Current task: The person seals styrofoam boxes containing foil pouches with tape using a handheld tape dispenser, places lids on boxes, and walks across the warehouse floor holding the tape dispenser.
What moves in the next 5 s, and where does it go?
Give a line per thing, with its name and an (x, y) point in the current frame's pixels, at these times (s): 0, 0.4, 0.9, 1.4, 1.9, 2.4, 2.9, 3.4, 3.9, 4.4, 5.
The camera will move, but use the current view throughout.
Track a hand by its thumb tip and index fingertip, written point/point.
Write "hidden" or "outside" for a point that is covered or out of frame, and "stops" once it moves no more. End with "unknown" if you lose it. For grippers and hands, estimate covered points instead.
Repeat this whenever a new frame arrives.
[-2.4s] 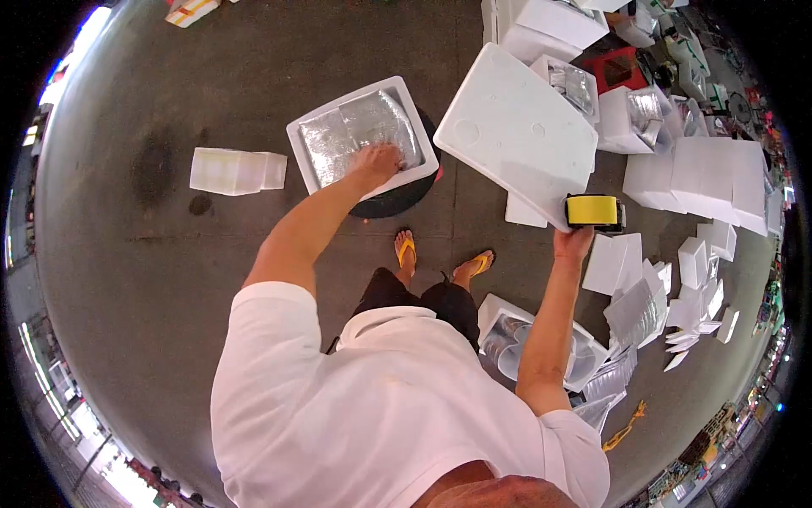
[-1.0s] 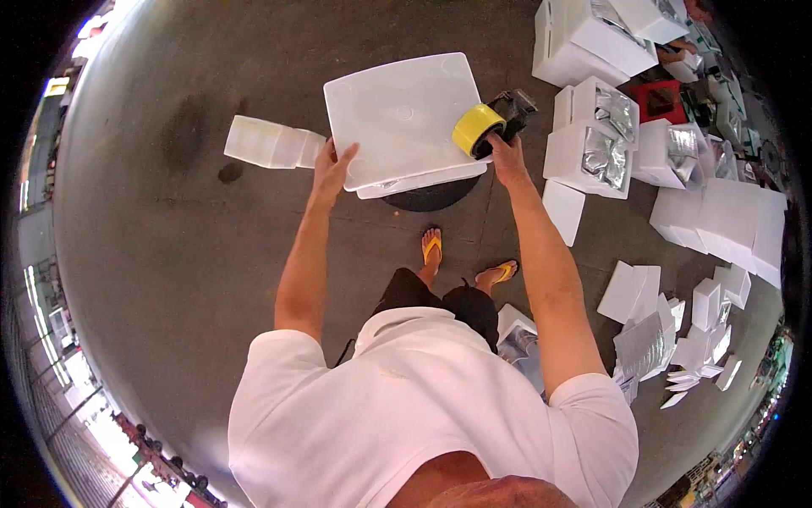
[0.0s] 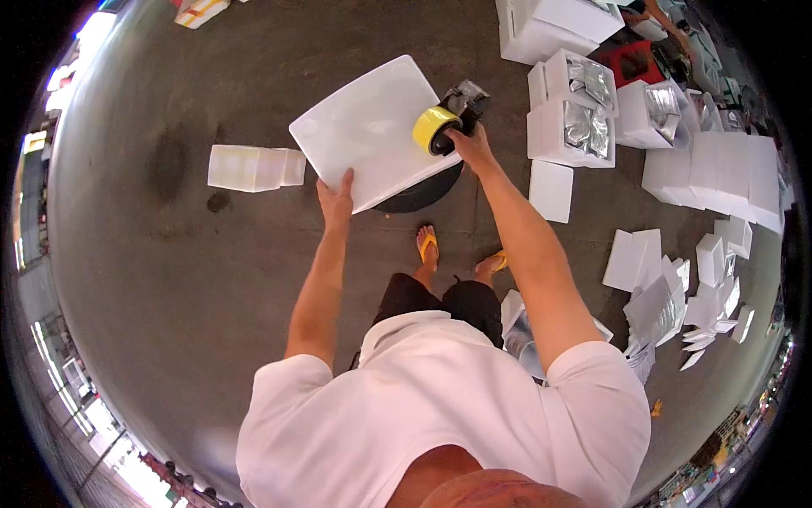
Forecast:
tape dispenser with yellow tape roll: (449, 119) (454, 146) (513, 190) (486, 184) (482, 185) (492, 191) (496, 184) (497, 184) (475, 135) (467, 123) (485, 216)
white styrofoam box: (381, 146) (381, 143) (426, 142) (435, 157) (438, 145) (442, 141) (441, 135) (438, 131) (431, 158) (436, 150) (447, 143)
white styrofoam lid: (370, 131) (376, 130) (403, 128) (412, 133) (412, 131) (414, 130) (416, 127) (417, 124) (404, 131) (413, 130) (421, 134)
left hand: (348, 170)/(329, 173) (347, 167)/(317, 161) (432, 183)/(448, 144) (444, 174)/(471, 144) (451, 174)/(472, 144) (455, 174)/(461, 133) (456, 173)/(466, 134) (455, 171)/(468, 132) (451, 130)/(439, 91) (447, 146)/(440, 117) (453, 124)/(439, 101)
right hand: (446, 129)/(448, 121) (450, 155)/(451, 148) (506, 191)/(502, 181) (485, 181)/(477, 170) (482, 186)/(483, 179) (504, 182)/(497, 175) (499, 172)/(494, 156) (494, 174)/(486, 159) (475, 123)/(473, 109) (468, 112)/(466, 99) (486, 211)/(484, 193)

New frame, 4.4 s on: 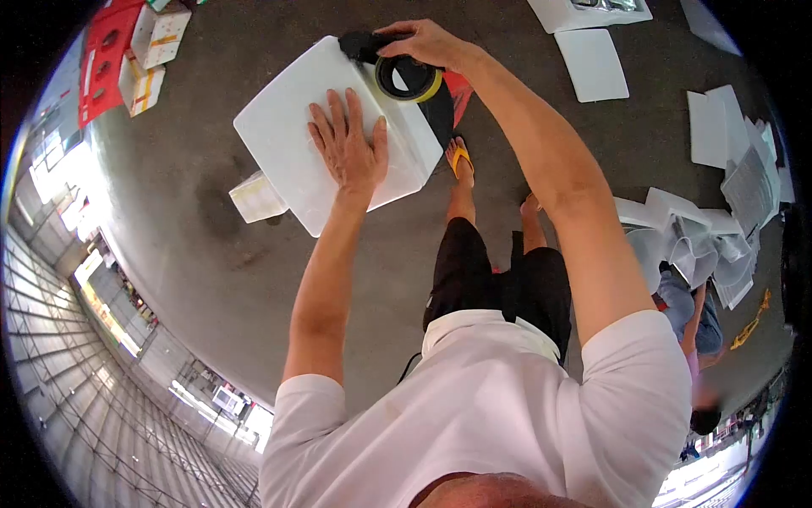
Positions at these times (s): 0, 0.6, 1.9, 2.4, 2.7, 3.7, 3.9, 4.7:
tape dispenser with yellow tape roll: (397, 69) (482, 185) (455, 99) (473, 168) (442, 110) (479, 196) (468, 198) (451, 116)
white styrofoam box: (368, 140) (377, 121) hidden (378, 112) (373, 142) (382, 115) (384, 109) (367, 119)
white styrofoam lid: (325, 137) (338, 133) hidden (343, 118) (329, 134) (340, 119) (342, 116) (319, 127)
left hand: (382, 121)/(348, 93) (371, 89)/(334, 75) unknown
right hand: (383, 57)/(376, 38) (477, 180)/(469, 150) (437, 87)/(419, 67) (469, 161)/(468, 131) (438, 96)/(439, 71) (472, 191)/(463, 165) (463, 193)/(463, 164) (435, 101)/(423, 79)

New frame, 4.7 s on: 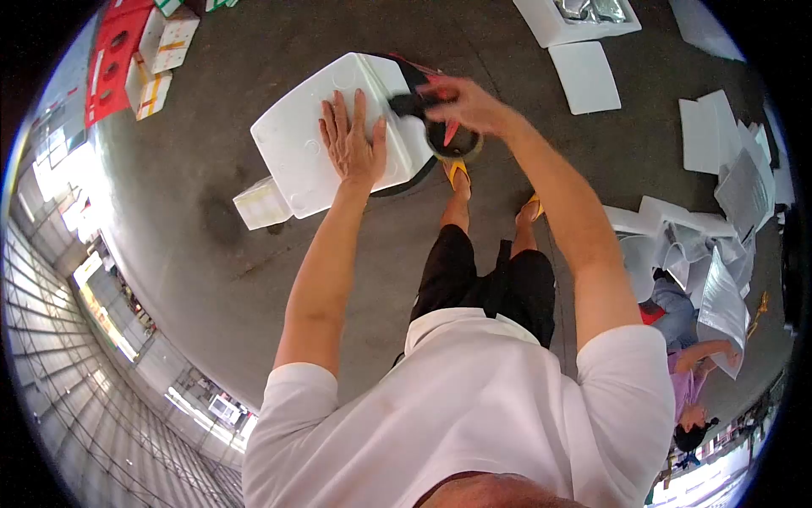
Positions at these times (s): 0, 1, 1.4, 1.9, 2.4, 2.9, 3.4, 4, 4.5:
tape dispenser with yellow tape roll: (443, 127) (452, 179) (416, 247) (464, 170) (354, 45) (458, 92) (471, 167) (475, 164) (452, 135)
white styrofoam box: (368, 130) (372, 129) (373, 136) (363, 138) (352, 140) (368, 122) (380, 128) (393, 131) (380, 125)
left hand: (383, 120)/(359, 92) (351, 95)/(317, 83) (324, 87)/(292, 93) unknown
right hand: (429, 114)/(418, 94) (447, 180)/(437, 155) (431, 237)/(420, 210) (473, 159)/(494, 150) (348, 23)/(359, 6) (449, 79)/(448, 63) (462, 161)/(453, 137) (465, 154)/(457, 132) (442, 130)/(437, 108)

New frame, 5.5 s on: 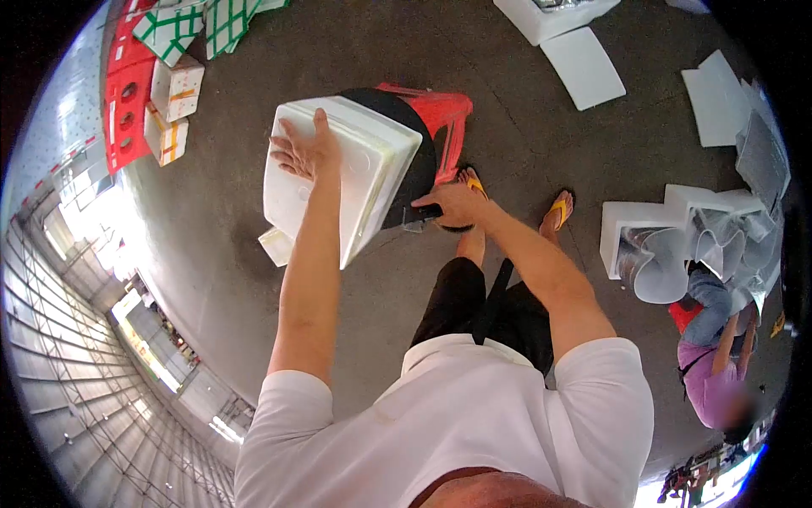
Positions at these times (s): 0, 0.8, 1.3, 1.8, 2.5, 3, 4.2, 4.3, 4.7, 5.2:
tape dispenser with yellow tape roll: (431, 215) (370, 127) (358, 285) (492, 179) (445, 151) (425, 166) (414, 143) (404, 133) (445, 181) (396, 183)
white styrofoam box: (362, 168) (312, 198) (297, 196) (319, 211) (334, 220) (318, 208) (341, 202) (343, 207) (325, 187) (311, 196)
white styrofoam lid: (317, 178) (275, 219) (301, 240) (339, 229) (272, 231) (266, 224) (318, 210) (315, 211) (295, 217) (275, 224)
left hand: (323, 114)/(282, 121) (260, 153)/(266, 166) (242, 233)/(258, 217) (259, 148)/(236, 146) (336, 207)/(327, 177) (324, 183)/(308, 161) (312, 150)/(274, 131) (392, 197)/(362, 144) (373, 187)/(360, 157) (284, 148)/(257, 132)
right hand: (441, 213)/(425, 189) (382, 109)/(365, 110) (361, 269)/(350, 262) (501, 164)/(505, 136) (431, 135)/(425, 113) (408, 162)/(397, 142) (395, 134)/(390, 109) (383, 123)/(377, 101) (424, 174)/(410, 150) (383, 177)/(377, 155)

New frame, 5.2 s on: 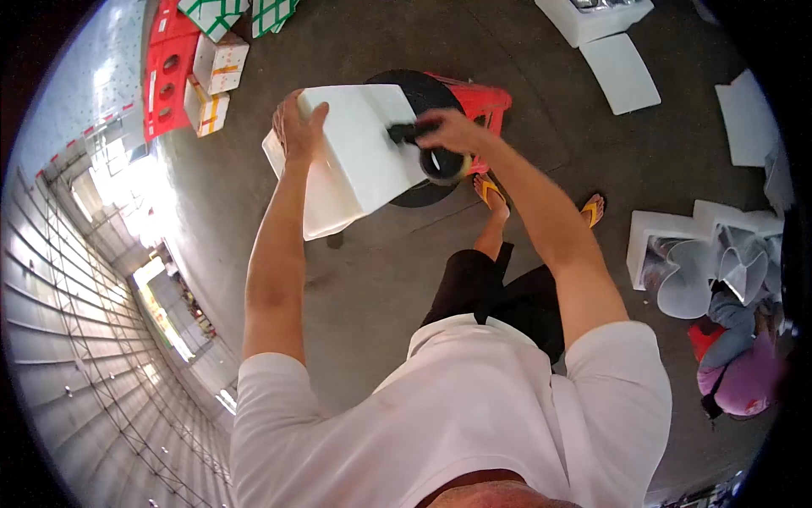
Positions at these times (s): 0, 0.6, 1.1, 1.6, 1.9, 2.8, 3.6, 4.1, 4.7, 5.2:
tape dispenser with yellow tape roll: (433, 152) (430, 229) (447, 148) (270, 116) (375, 136) (487, 149) (476, 206) (441, 112) (549, 194) (547, 169)
white styrofoam box: (349, 155) (354, 160) (340, 167) (289, 186) (312, 171) (375, 166) (363, 149) (363, 154) (367, 171) (358, 151)
white styrofoam lid: (311, 178) (385, 198) (382, 195) (316, 154) (319, 131) (329, 163) (343, 164) (341, 173) (338, 186) hidden
left hand: (328, 106)/(304, 91) (301, 105)/(277, 109) (264, 129)/(255, 135) (261, 202)/(288, 183) (349, 222)/(344, 212) (419, 161)/(410, 140) (331, 90)/(301, 83) (425, 176)/(416, 133) (360, 90)/(333, 78) (394, 135)/(387, 111)
right hand: (420, 144)/(416, 125) (428, 233)/(419, 208) (447, 133)/(468, 118) (265, 114)/(276, 109) (384, 143)/(378, 137) (472, 148)/(461, 126) (462, 190)/(453, 165) (424, 106)/(418, 87) (557, 179)/(555, 166) (556, 151)/(554, 142)

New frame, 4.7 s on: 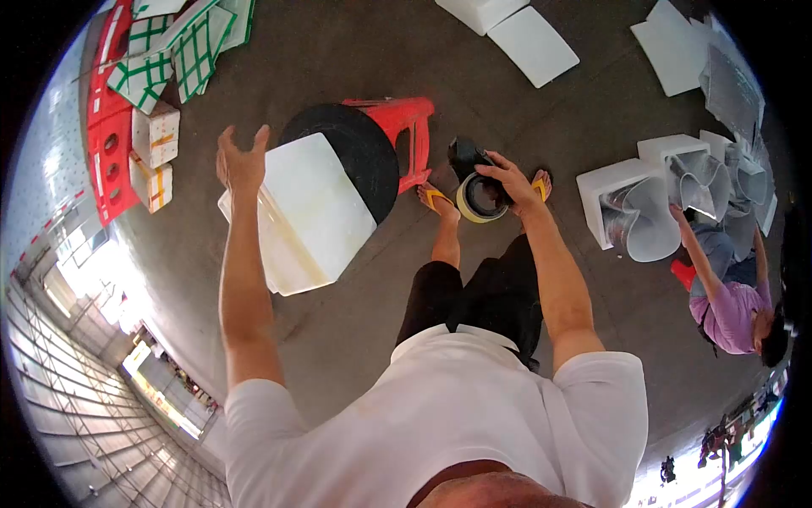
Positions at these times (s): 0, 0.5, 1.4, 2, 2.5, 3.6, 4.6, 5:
tape dispenser with yellow tape roll: (478, 185) (469, 163) (377, 135) (317, 128) (357, 146) (440, 218) (386, 233) (353, 144)
white styrofoam box: (302, 213) (287, 197) (282, 182) (283, 185) (267, 210) (327, 187) (295, 175) (284, 183)
white styrofoam lid: (279, 235) hidden hidden (282, 226) (233, 222) hidden (338, 201) hidden
left hand: (277, 139)/(252, 133) (316, 174)/(304, 153) (323, 91)/(327, 101) (257, 122)/(254, 127) (288, 180)/(279, 162) (311, 132)/(295, 128) (238, 126)/(213, 131) (226, 156)/(206, 161)
right hand: (480, 169)/(478, 156) (471, 142)/(471, 135) (368, 129)/(363, 93) (300, 122)/(297, 111) (336, 145)/(327, 135) (428, 202)/(417, 179) (379, 224)/(368, 199) (359, 124)/(377, 101)

